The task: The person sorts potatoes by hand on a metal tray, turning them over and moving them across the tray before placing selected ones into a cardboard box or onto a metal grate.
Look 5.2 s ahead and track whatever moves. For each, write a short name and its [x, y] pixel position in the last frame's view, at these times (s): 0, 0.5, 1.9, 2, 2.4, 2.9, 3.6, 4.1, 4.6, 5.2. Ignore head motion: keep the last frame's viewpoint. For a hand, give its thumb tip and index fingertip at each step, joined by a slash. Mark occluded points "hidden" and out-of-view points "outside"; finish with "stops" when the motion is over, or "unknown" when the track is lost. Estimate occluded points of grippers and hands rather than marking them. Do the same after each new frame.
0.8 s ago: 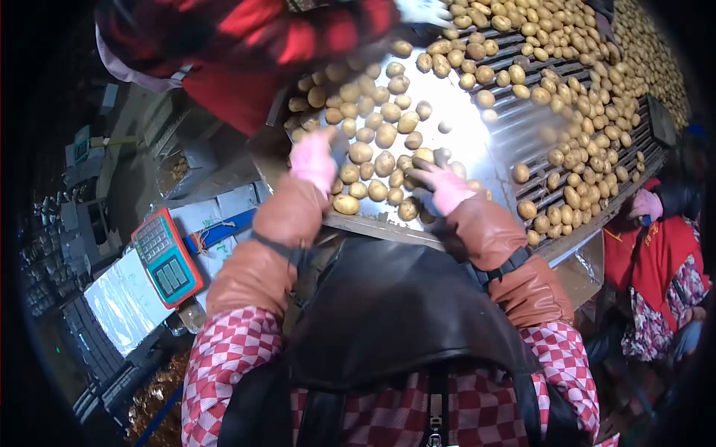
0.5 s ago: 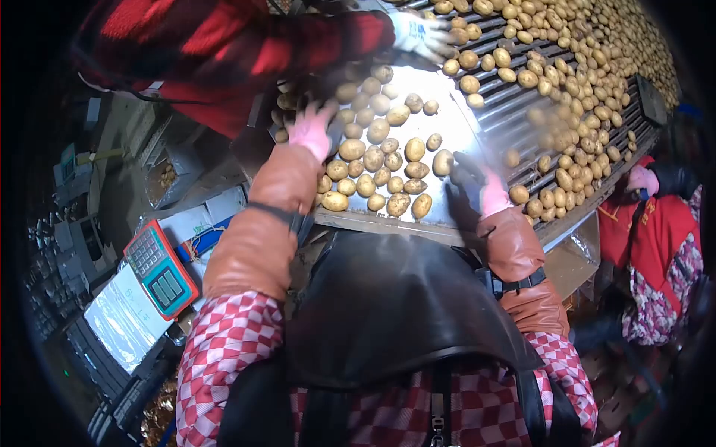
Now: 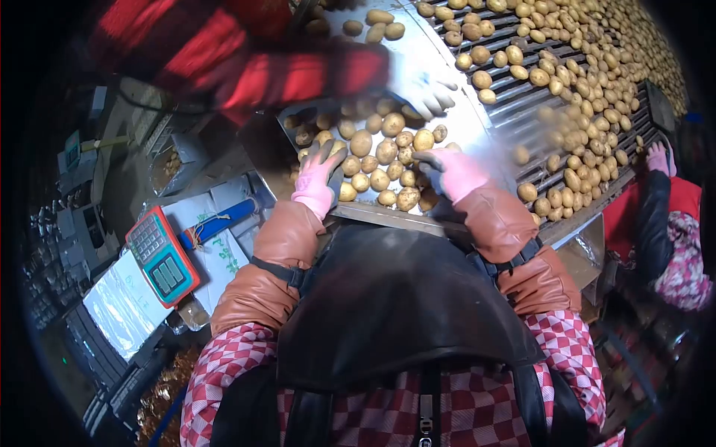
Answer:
oval tan potato: hidden hidden hidden hidden hidden hidden [427, 146] [467, 166] [475, 180] [483, 199]
round tan potato: [527, 192] [527, 192] [527, 192] [527, 192] [528, 193] [454, 166] hidden hidden hidden hidden
left hand: [341, 173]/[348, 149] [396, 155]/[393, 134] [433, 161]/[445, 141] [424, 160]/[434, 137] [397, 180]/[396, 152] [342, 174]/[348, 150] [352, 94]/[351, 74] [373, 176]/[390, 141] [384, 186]/[405, 171] [430, 102]/[430, 82]
right hand: [429, 171]/[420, 160] [435, 179]/[427, 173] [558, 285]/[556, 275] [559, 294]/[562, 284] [549, 202]/[534, 203] [489, 157]/[495, 139] [428, 117]/[413, 120] [457, 147]/[447, 137] [488, 160]/[499, 136] [484, 170]/[471, 164]

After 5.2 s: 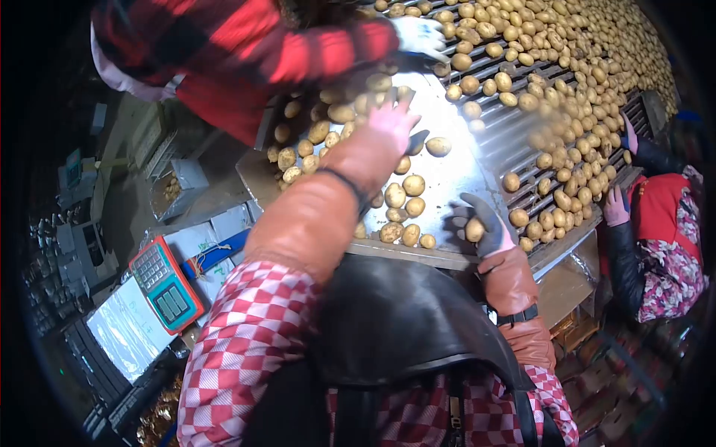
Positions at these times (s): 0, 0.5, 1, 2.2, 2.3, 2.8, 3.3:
oval tan potato: [474, 230] [495, 240] [480, 241] hidden hidden hidden hidden
oval yellow potato: [411, 235] [411, 235] [411, 235] [417, 238] [405, 235] [384, 232] [384, 232]
small yellow potato: [427, 241] [427, 241] [427, 241] [430, 243] [419, 240] [400, 239] [400, 239]
left hand: [421, 138]/[421, 117] [351, 111]/[353, 98] [360, 135]/[353, 121] [353, 224]/[350, 202] [345, 207]/[339, 188] [349, 173]/[348, 151] [378, 182]/[380, 154]
right hand: [474, 203]/[462, 197] [506, 219]/[491, 221] [495, 212]/[473, 226] [442, 229]/[452, 205] [422, 224]/[425, 202] [412, 180]/[413, 150] [465, 200]/[464, 181]

